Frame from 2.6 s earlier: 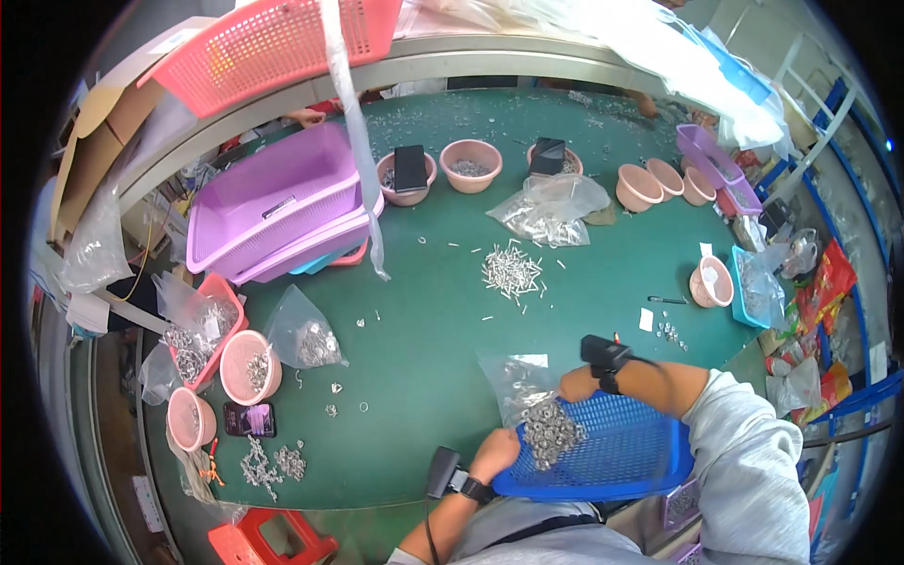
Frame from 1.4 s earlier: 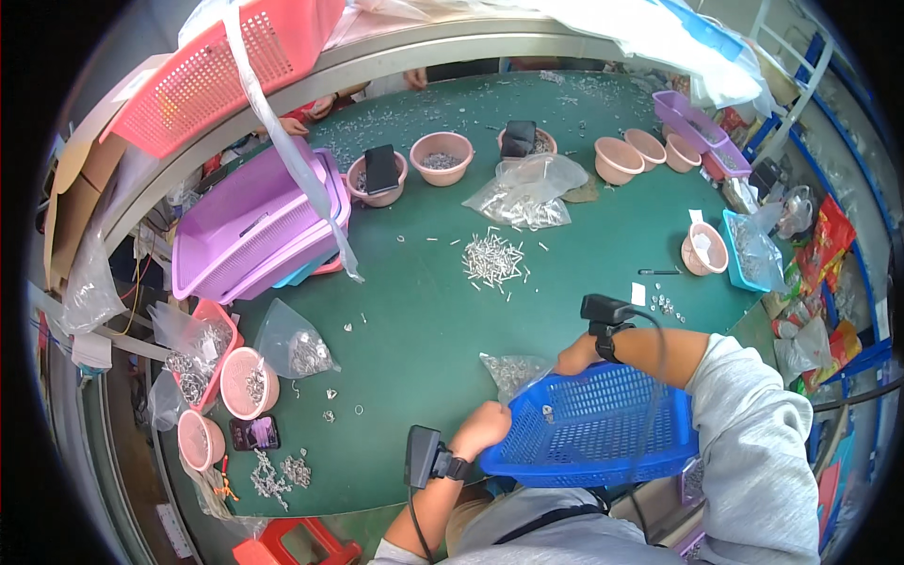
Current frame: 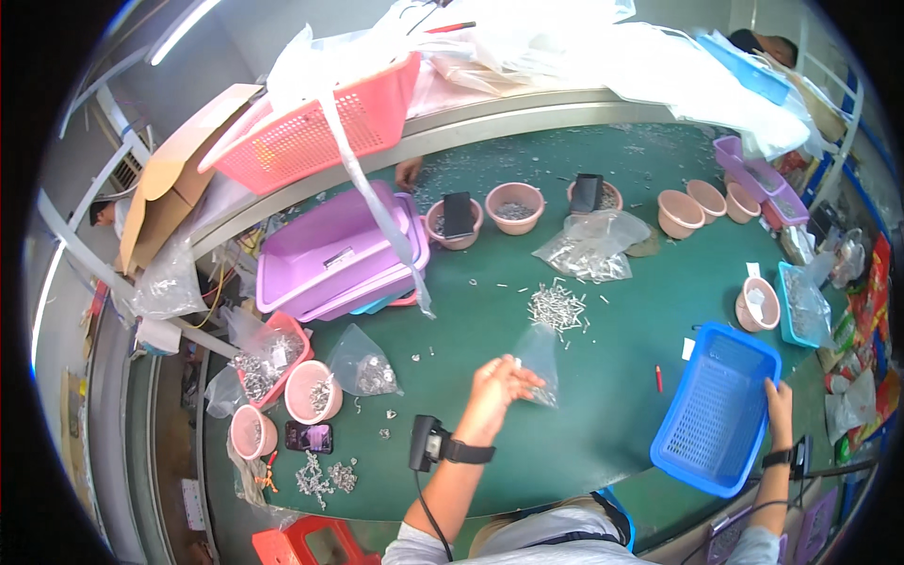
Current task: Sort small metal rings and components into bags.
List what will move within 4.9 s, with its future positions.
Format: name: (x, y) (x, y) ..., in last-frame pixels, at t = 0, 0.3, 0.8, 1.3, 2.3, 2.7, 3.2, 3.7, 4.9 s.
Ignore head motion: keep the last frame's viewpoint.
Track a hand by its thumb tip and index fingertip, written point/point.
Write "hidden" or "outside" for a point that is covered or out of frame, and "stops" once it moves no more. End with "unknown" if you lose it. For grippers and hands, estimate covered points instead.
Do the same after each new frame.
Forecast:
blue plastic basket: (716, 410) (684, 398) (522, 416) (568, 425) (554, 424) (552, 413) (473, 445) (444, 472) (442, 405)
small clear bag of metal parts: (537, 367) (458, 363) (447, 359) (465, 350) (384, 368) stops
pile of silver metal pins: (557, 307) (557, 307) (557, 307) (557, 307) (557, 307) (557, 307) (557, 307) (549, 317) (569, 351)
left hand: (509, 358)/(518, 371) (449, 381)/(451, 398) (480, 452)/(472, 446) (461, 353)/(437, 337) (464, 397)/(460, 407) (492, 423)/(486, 415) (416, 460)/(411, 446) (405, 538)/(405, 518) (410, 482)/(413, 470)
right hand: (765, 380)/(762, 389) (736, 378)/(729, 387) (570, 396)/(569, 401) (627, 429)/(628, 427) (633, 454)/(627, 456) (588, 455)/(581, 457) (575, 359)/(573, 347) (533, 327)/(530, 309) (545, 380)/(545, 378)

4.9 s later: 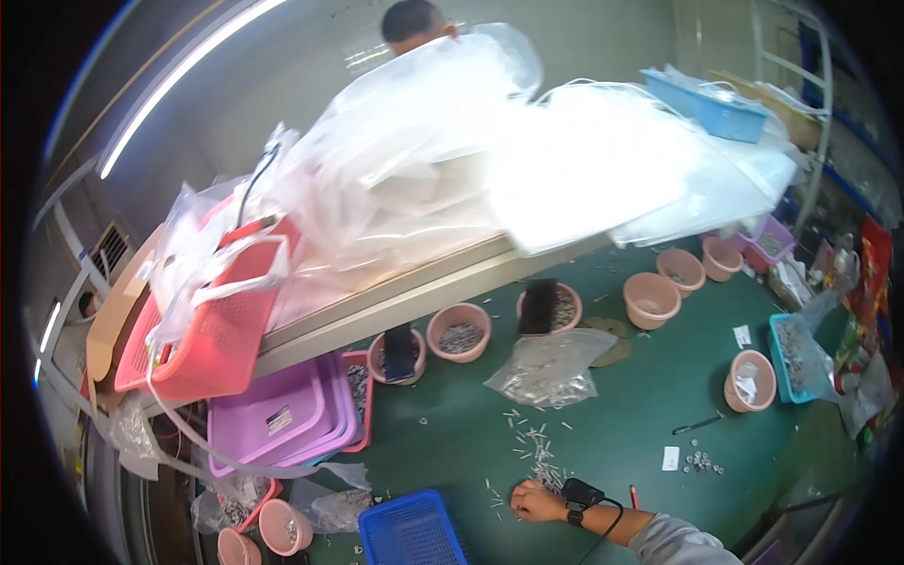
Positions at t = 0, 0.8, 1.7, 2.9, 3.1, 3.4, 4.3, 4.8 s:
blue plastic basket: (412, 537) (421, 522) outside (523, 551) (665, 536) outside outside (657, 564)
pile of silver metal pins: (541, 477) (538, 497) (547, 500) stops
right hand: (517, 507)/(516, 505) (522, 458)/(519, 455) (548, 445)/(538, 435) (580, 564)/(577, 541) outside outside outside outside

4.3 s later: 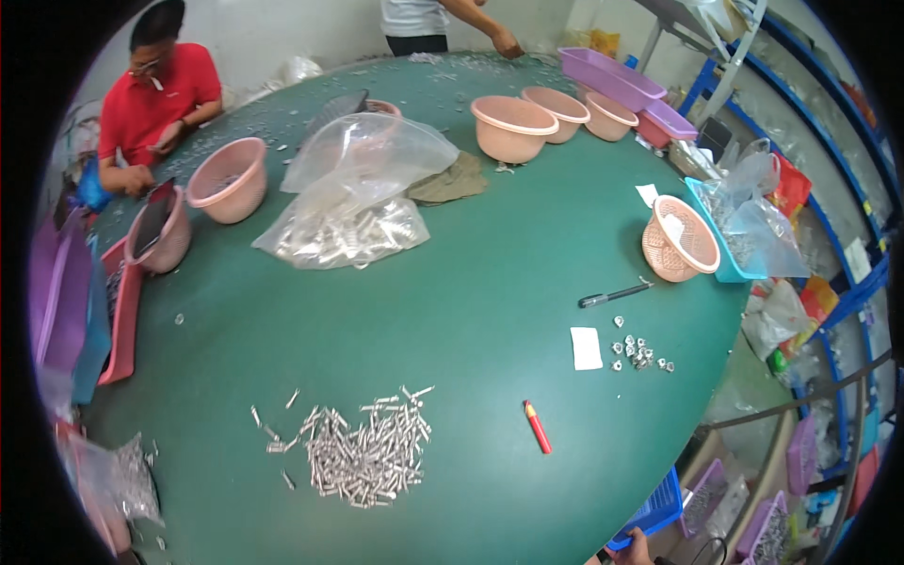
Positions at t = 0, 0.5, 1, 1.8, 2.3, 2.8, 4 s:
blue plastic basket: (650, 511) (592, 518) outside (569, 556) (564, 558) outside outside
pile of silver metal pins: (366, 451) (366, 451) (366, 451) (366, 451) (366, 451) (366, 451) (383, 467)
small bunch of metal rings: (637, 352) (637, 352) (637, 352) (651, 348) (690, 327) stops
white paper slip: (586, 347) (586, 347) (586, 347) (586, 347) (586, 347) (648, 311) (671, 338)
left hand: (496, 546)/(493, 539) (473, 549)/(473, 538) outside outside outside outside (270, 444)/(248, 412)
right hand: (629, 529)/(622, 527) (581, 532)/(569, 528) outside/(575, 560) (628, 351)/(634, 340) (620, 325)/(625, 304) (621, 320)/(628, 306) (361, 380)/(342, 362)

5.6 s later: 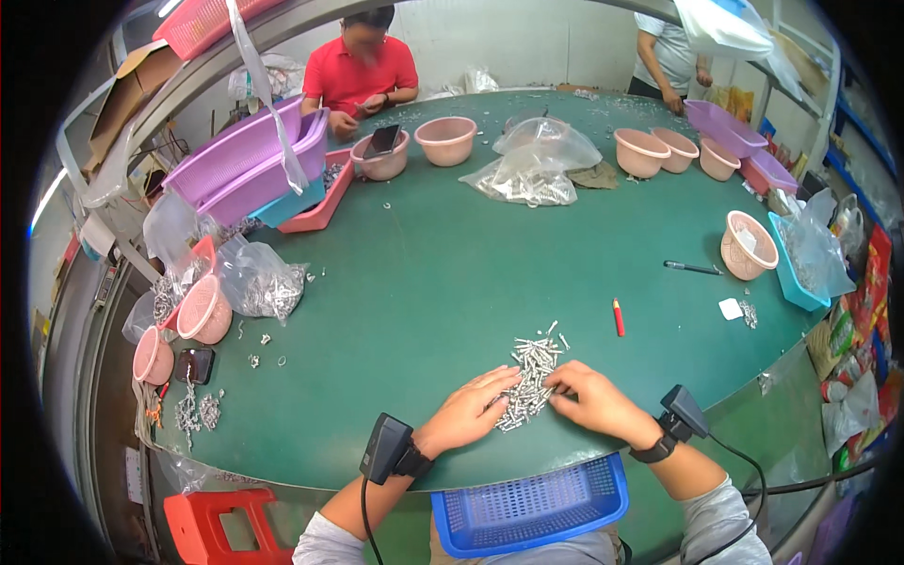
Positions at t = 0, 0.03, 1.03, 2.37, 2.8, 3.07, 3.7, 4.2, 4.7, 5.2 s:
left hand: (507, 400)/(520, 377) (508, 403)/(521, 379) (512, 450)/(512, 436) (510, 463)/(510, 453) (521, 462)/(521, 452) (526, 474)/(526, 461) (532, 460)/(522, 450) (526, 461)/(521, 456) (530, 465)/(526, 456) (530, 470)/(528, 460)
right hand: (558, 393)/(551, 378) (557, 406)/(550, 390) (561, 433)/(563, 421) (566, 443)/(568, 435) (559, 447)/(561, 437) (555, 455)/(552, 444) (558, 439)/(545, 431) (547, 435)/(553, 427) (555, 452)/(552, 443) (547, 440)/(543, 430)

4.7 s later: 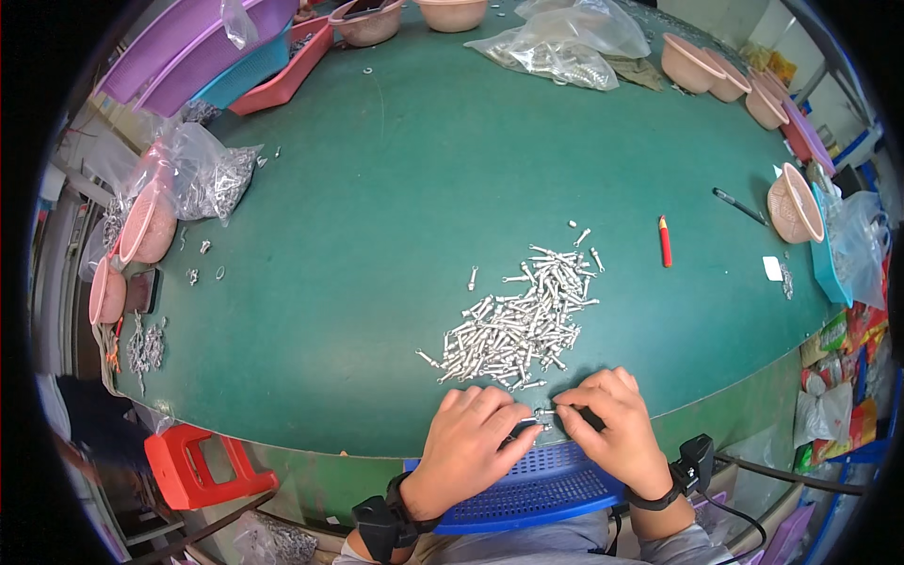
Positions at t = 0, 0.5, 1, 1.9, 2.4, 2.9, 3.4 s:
left hand: (531, 429)/(527, 417) (530, 434)/(530, 422) (533, 443)/(532, 430) (513, 411)/(509, 400) (523, 443)/(522, 411) (526, 453)/(523, 440) (528, 449)/(528, 432)
right hand: (564, 414)/(563, 403) (557, 398)/(554, 385) (551, 393)/(543, 378) (545, 412)/(538, 396) (556, 393)/(543, 374) (544, 404)/(547, 389) (573, 378)/(575, 366)

